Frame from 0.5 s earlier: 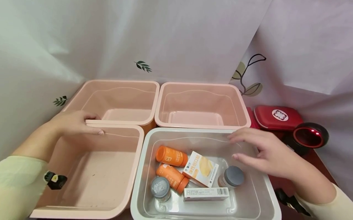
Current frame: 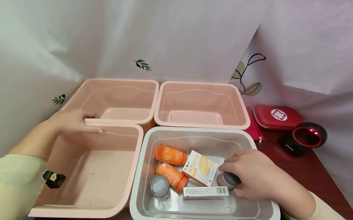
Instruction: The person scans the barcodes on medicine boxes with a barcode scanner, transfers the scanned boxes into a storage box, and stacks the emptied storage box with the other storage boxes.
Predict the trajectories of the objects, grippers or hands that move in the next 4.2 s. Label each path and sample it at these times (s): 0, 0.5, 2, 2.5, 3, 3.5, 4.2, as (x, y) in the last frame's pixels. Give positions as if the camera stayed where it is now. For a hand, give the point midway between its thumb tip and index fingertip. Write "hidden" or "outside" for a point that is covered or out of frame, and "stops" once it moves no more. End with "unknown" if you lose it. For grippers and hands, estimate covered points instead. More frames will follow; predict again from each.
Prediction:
gray-capped bottle with yellow and white label: (228, 179) (226, 178) (239, 142) (265, 130) (279, 141) (298, 148) (292, 145)
right hand: (226, 183) (227, 183) (250, 149) (273, 135) (285, 145) (293, 149) (289, 147)

